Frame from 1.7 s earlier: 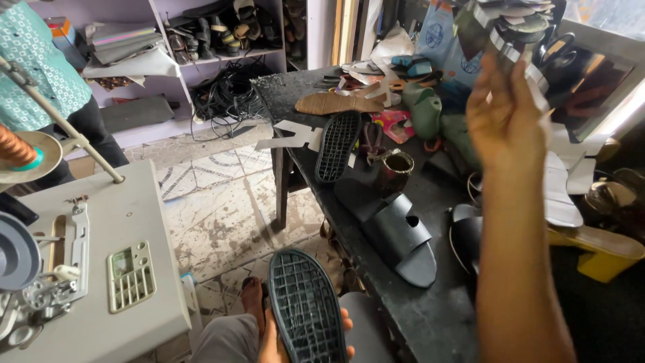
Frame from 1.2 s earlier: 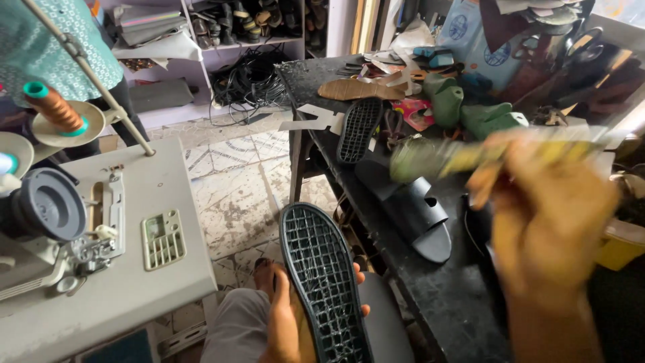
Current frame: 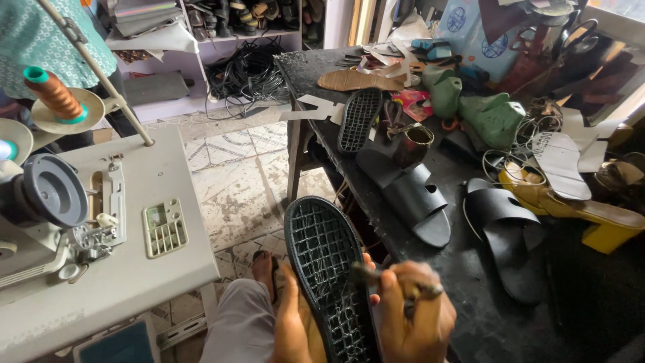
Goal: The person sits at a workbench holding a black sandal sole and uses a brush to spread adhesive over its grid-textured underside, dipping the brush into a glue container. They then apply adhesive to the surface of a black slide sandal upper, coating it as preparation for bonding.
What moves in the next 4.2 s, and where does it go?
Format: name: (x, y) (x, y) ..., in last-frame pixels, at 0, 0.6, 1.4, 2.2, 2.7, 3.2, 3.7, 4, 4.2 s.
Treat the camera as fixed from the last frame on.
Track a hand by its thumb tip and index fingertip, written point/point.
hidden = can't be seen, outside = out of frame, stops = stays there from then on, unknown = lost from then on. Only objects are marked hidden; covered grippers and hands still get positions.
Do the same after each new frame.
black grid-textured sole: (331, 284) (325, 282) (330, 289) (329, 291) (319, 284) (322, 282) (320, 270) (324, 285) (321, 288)
glue brush: (395, 283) (377, 272) (373, 303) (386, 274) (379, 304) (375, 281) (380, 304) (392, 304) (390, 299)
left hand: (277, 262)/(342, 243) (282, 266)/(334, 248) (280, 264)/(340, 250) (281, 269)/(326, 253) (266, 254)/(327, 237) (270, 261)/(328, 246) (271, 258)/(319, 231) (273, 261)/(330, 241) (269, 263)/(330, 244)
right hand: (386, 276)/(395, 278) (370, 265)/(377, 270) (360, 296)/(367, 294) (366, 268)/(371, 272) (361, 302)/(363, 301) (358, 274)/(363, 273) (363, 290)/(367, 295) (375, 292)/(377, 299) (375, 290)/(375, 299)

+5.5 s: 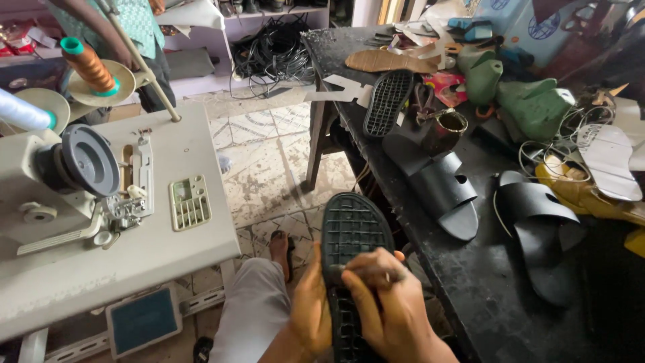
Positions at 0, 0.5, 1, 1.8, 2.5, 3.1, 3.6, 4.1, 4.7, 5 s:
black grid-textured sole: (355, 274) (352, 273) (351, 269) (351, 283) (354, 277) (356, 272) (332, 266) (331, 264) (345, 254) (337, 249)
glue brush: (371, 274) (367, 295) (371, 275) (362, 247) (375, 233) (410, 202) (375, 295) (352, 292) (367, 337) (396, 302)
left hand: (315, 243)/(364, 247) (318, 242)/(366, 241) (308, 233)/(367, 232) (315, 243)/(354, 242) (318, 241)/(364, 248) (317, 242)/(368, 251) (286, 232)/(349, 227) (291, 231)/(345, 237) (300, 211)/(368, 216) (291, 202)/(360, 206)
right hand: (349, 280)/(357, 278) (347, 293)/(356, 294) (347, 288)/(353, 287) (346, 258)/(351, 252) (367, 224)/(371, 223) (388, 197)/(393, 202) (363, 288)/(372, 292) (351, 294)/(348, 291) (348, 330)/(364, 331) (367, 316)/(373, 312)

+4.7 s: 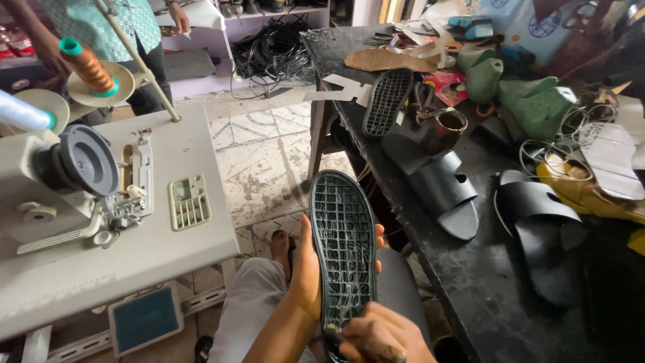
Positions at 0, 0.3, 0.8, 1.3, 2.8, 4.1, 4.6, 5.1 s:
black grid-textured sole: (345, 257) (336, 252) (332, 252) (335, 259) (333, 70) (349, 63) stops
glue brush: (367, 341) (397, 306) (370, 354) (389, 305) (523, 176) (582, 172) (613, 180) (606, 174)
black slide sandal: (433, 185) (433, 185) (433, 185) (433, 185) (433, 185) (433, 185) (449, 151) (448, 199)
left hand: (299, 214)/(368, 218) (290, 205)/(360, 209) (284, 203)/(349, 200) (296, 210)/(358, 214) (321, 48)/(333, 56) (406, 199)/(425, 146) (423, 157)/(418, 158) (423, 187)/(425, 205)
right hand: (348, 334)/(364, 335) (367, 319)/(373, 316) (350, 339)/(359, 334) (369, 319)/(369, 312) (523, 183)/(528, 171) (581, 165)/(581, 166) (618, 174)/(615, 176) (617, 170)/(606, 171)

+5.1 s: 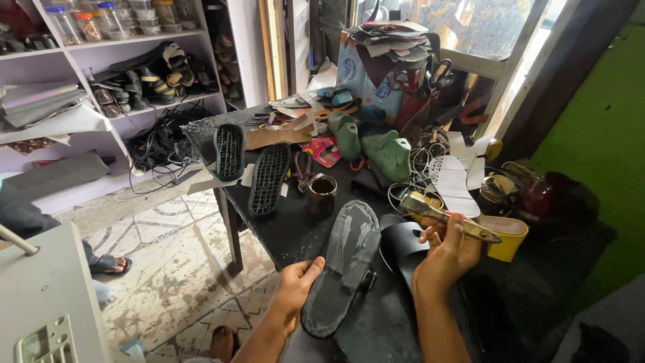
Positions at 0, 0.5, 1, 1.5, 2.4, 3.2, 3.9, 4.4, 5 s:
glue brush: (450, 218) (420, 218) (413, 216) (380, 174) (343, 200) (374, 187) (368, 92) (378, 138) (392, 200)
black slide sandal: (343, 267) (330, 256) stops
left hand: (321, 258)/(328, 275) (310, 230)/(307, 239) (330, 202)/(314, 192) (325, 205)/(312, 185) (326, 211)/(324, 185) (327, 211)/(320, 186) (332, 206)/(315, 185) (331, 205)/(313, 194) (293, 255)/(321, 267)
right hand: (455, 213)/(449, 214) (426, 214)/(417, 213) (430, 214)/(415, 214) (380, 176)/(385, 169) (337, 206)/(338, 195) (379, 182)/(381, 185) (391, 101)/(389, 105) outside (412, 192)/(402, 196)

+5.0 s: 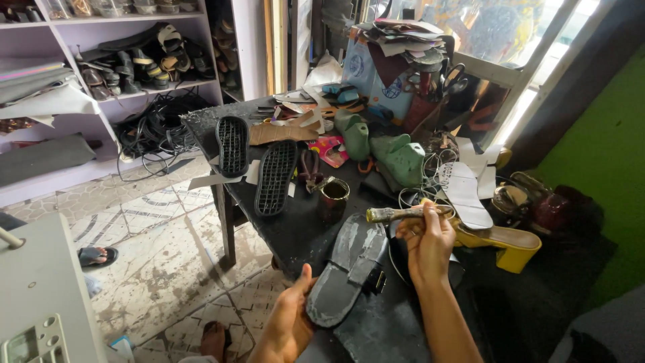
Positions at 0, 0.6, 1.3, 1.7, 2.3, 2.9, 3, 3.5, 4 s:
glue brush: (408, 213) (412, 217) (381, 244) (349, 255) (338, 346) (354, 362) (377, 336) outside (385, 356)
black slide sandal: (349, 268) (355, 275) (321, 304) hidden hidden outside outside outside outside
left hand: (304, 268)/(332, 279) (305, 259)/(358, 247) (281, 295)/(322, 288) unknown
right hand: (430, 206)/(419, 210) (435, 213)/(416, 215) (365, 247)/(374, 239) (321, 269)/(328, 263) (314, 339)/(323, 330) (334, 353)/(341, 350) (338, 349)/(345, 345) outside/(357, 362) outside/(347, 361)

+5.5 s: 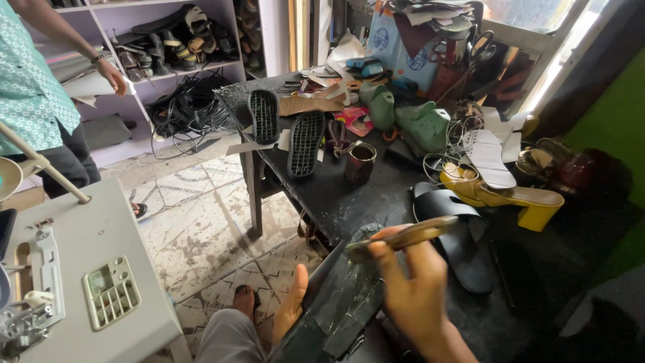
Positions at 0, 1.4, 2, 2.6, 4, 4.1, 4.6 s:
glue brush: (401, 238) (388, 262) (379, 265) (373, 273) (380, 323) (368, 328) (370, 357)
black slide sandal: (338, 298) (337, 311) (336, 313) (330, 313) (313, 293) (312, 291) (298, 275)
left hand: (299, 268)/(341, 265) (311, 274)/(347, 277) (316, 270)/(347, 278) (304, 271)/(342, 277) (274, 257)/(319, 249) (274, 253)/(320, 247) (256, 245)/(299, 235)
right hand: (376, 251)/(378, 243) (363, 271)/(371, 269) (353, 284)/(358, 283) (347, 289)/(353, 287) (380, 327)/(379, 296) (363, 335)/(367, 303) (362, 360)/(352, 346)

